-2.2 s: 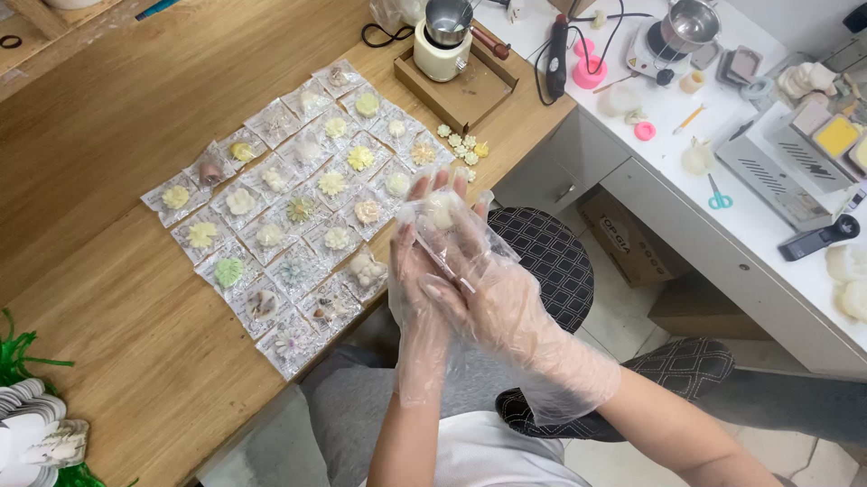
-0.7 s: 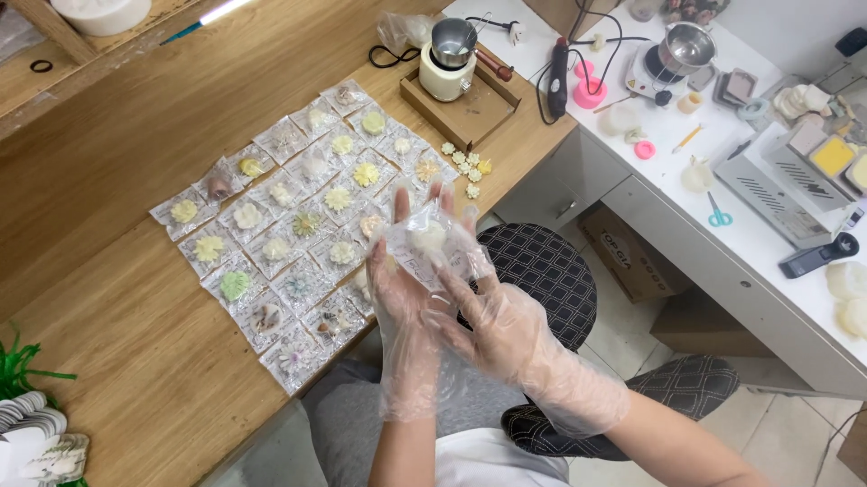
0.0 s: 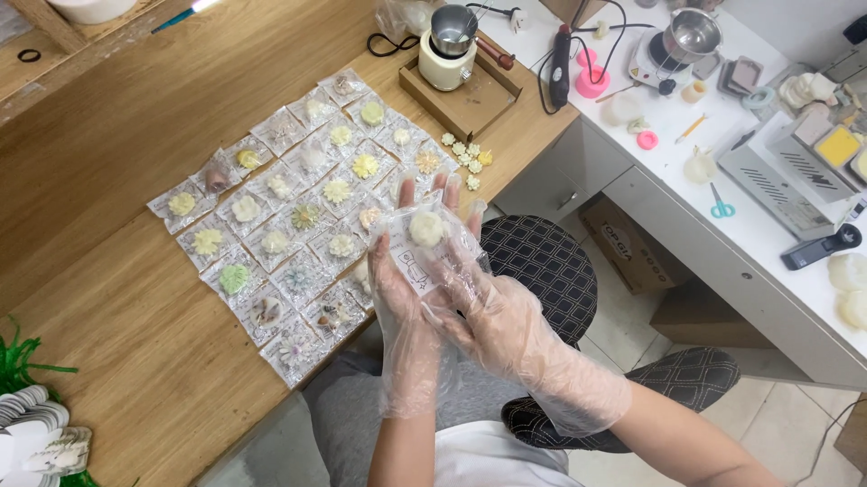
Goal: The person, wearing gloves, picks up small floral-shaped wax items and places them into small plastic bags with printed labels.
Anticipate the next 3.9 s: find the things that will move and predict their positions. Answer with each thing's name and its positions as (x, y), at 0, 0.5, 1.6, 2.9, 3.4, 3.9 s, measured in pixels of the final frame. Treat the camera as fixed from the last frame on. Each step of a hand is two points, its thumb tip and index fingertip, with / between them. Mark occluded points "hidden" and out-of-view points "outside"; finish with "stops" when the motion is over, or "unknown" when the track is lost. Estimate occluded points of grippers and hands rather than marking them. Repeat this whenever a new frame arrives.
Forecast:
small printed plastic bag: (428, 249) (446, 248) (447, 249) (393, 265) (384, 269) (379, 260)
cream wax flower: (425, 227) (441, 233) (444, 234) (386, 258) (379, 260) (375, 255)
left hand: (382, 235)/(408, 182) (403, 232)/(432, 192) (435, 245)/(455, 213) (373, 253)/(390, 239) (370, 250)/(388, 236) (362, 248)/(381, 236)

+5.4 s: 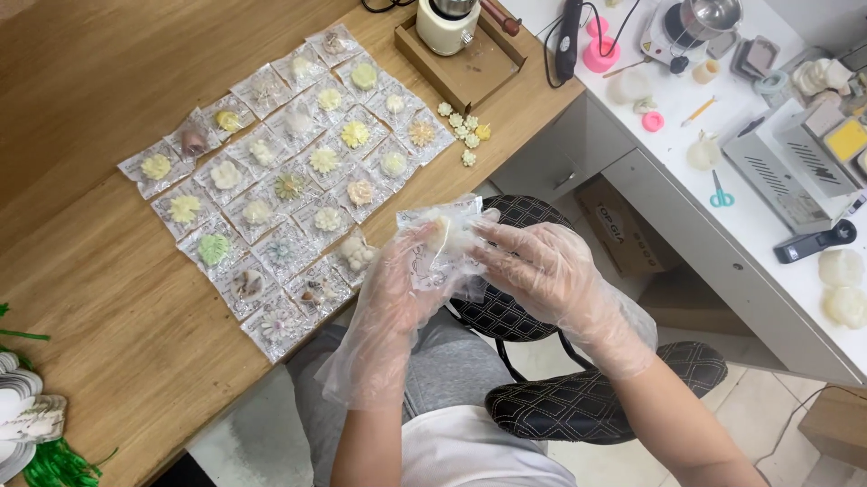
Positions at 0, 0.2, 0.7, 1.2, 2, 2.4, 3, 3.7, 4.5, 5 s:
small printed plastic bag: (443, 243) (447, 249) (483, 255) (493, 245) (501, 244) (503, 246) (503, 251) (510, 188) (488, 228) (479, 230)
cream wax flower: (443, 235) (446, 238) hidden hidden hidden hidden hidden (526, 182) (502, 218) (489, 225)
left hand: (451, 257)/(439, 224) (425, 224)/(458, 208) (478, 264)/(484, 224) (458, 237)/(474, 233) (457, 236)/(474, 228) (463, 219)/(471, 219) (476, 232)/(492, 234) (466, 294)/(502, 244) (463, 231)/(470, 211) (462, 231)/(478, 221)
right hand: (485, 275)/(475, 251) (488, 276)/(487, 258) (514, 237)/(516, 236) (516, 215)/(514, 183) (525, 216)/(519, 214) (525, 223)/(516, 219) (503, 239)/(514, 210) (506, 240)/(506, 225) (512, 187)/(510, 207) (506, 191)/(511, 209)

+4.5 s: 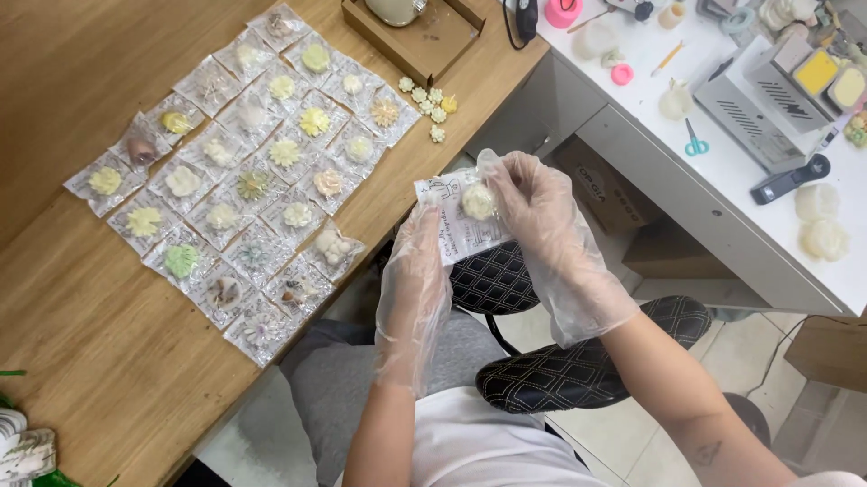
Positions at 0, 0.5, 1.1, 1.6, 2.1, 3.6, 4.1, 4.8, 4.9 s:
small printed plastic bag: (465, 214) (462, 213) (465, 219) (407, 232) (385, 212) (373, 207) stops
cream wax flower: (478, 202) (472, 207) (470, 218) (407, 231) (387, 211) (374, 207) stops
left hand: (440, 217)/(445, 195) (439, 216)/(455, 203) (438, 223)/(458, 212) (358, 250)/(381, 240) (275, 334)/(289, 318) unknown
right hand: (487, 166)/(487, 188) (481, 170)/(488, 189) (475, 202)/(478, 221) (421, 205)/(427, 218) (400, 208)/(399, 213) outside outside outside outside

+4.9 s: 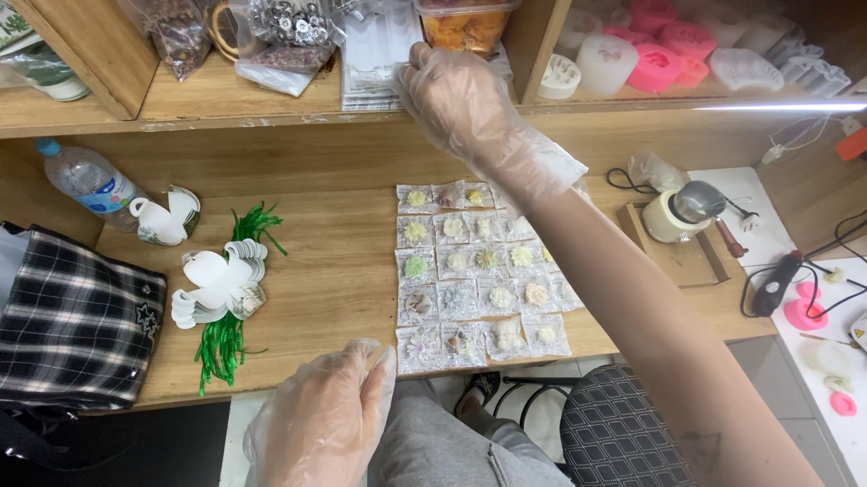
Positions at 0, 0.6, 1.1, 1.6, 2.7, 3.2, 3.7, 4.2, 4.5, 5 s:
small printed plastic bag: (381, 54) (607, 253) (653, 434) (674, 384) (671, 381) (670, 390) (686, 372) (690, 361) (697, 366) (707, 367)
left hand: (388, 360)/(370, 346) (552, 277)/(560, 227) (641, 435)/(624, 438) (660, 386)/(667, 376) (652, 361)/(654, 358) (670, 373)/(671, 365) (692, 413)/(672, 341) (680, 378)/(661, 343) (693, 388)/(684, 363) (717, 387)/(665, 328)
right hand: (404, 85)/(414, 78) (669, 248)/(650, 274) (653, 437)/(643, 433) (700, 396)/(700, 392) (716, 402)/(691, 380) (686, 411)/(681, 398) (689, 396)/(704, 402) (687, 406)/(707, 412) (706, 401)/(739, 386) (721, 409)/(742, 403)

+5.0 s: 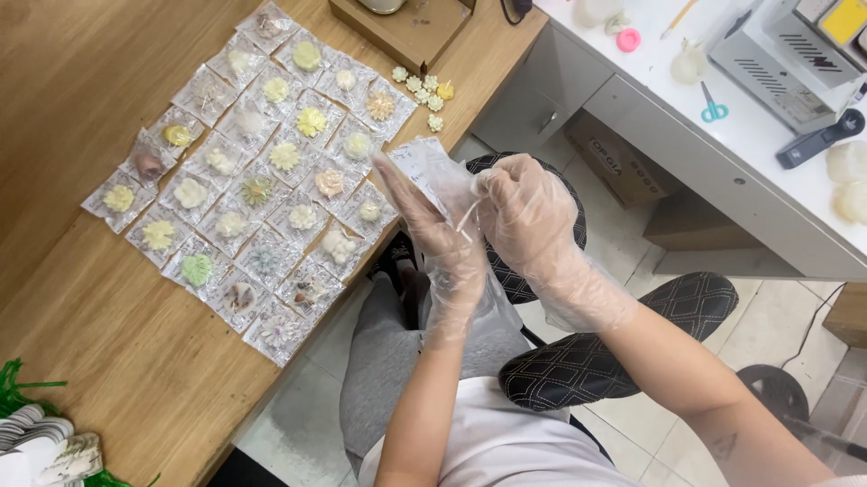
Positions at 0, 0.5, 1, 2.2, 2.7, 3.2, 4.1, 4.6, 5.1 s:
small printed plastic bag: (433, 179) (460, 176) (428, 178) (437, 176) (436, 170) (438, 178) (443, 184) (469, 173) (449, 202)
left hand: (463, 182)/(382, 162) (469, 175)/(388, 161) (435, 184)/(368, 153) (464, 190)/(389, 158) (465, 185)/(451, 169) (451, 193)/(415, 171) (448, 190)/(392, 151) (470, 195)/(410, 151) (383, 202)/(397, 176)
right hand: (483, 196)/(486, 185) (491, 158)/(512, 158) (475, 182)/(487, 173) (469, 191)/(486, 183) (474, 184)/(503, 186) (482, 202)/(489, 198) (472, 195)/(487, 199) (502, 173)/(514, 171) (482, 204)/(489, 195)

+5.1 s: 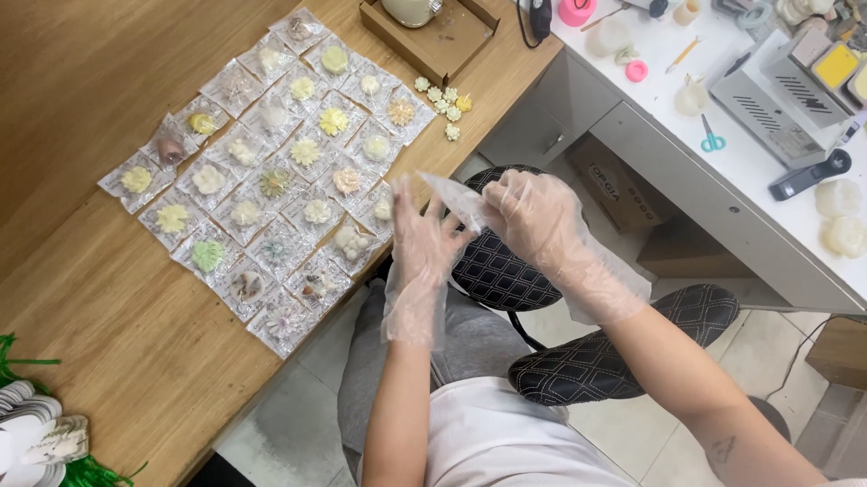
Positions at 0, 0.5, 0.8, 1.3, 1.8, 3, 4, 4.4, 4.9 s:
small printed plastic bag: (455, 200) (437, 225) (439, 225) (406, 230) (318, 253) (256, 226) (30, 388) outside outside
yellow wax flower: (463, 101) (463, 101) (463, 101) (463, 101) (470, 89) (365, 163) (25, 421) outside outside
left hand: (393, 196)/(404, 175) (410, 194)/(420, 178) (409, 200)/(422, 178) (378, 213)/(391, 196) (275, 247)/(304, 223) (193, 246)/(234, 189) outside outside outside
right hand: (487, 204)/(495, 195) (465, 223)/(481, 218) (464, 226)/(473, 199) (475, 266)/(469, 236) (478, 106)/(475, 73) (387, 173)/(369, 151) (112, 396)/(87, 360) (3, 465)/outside (5, 389)/(9, 350)

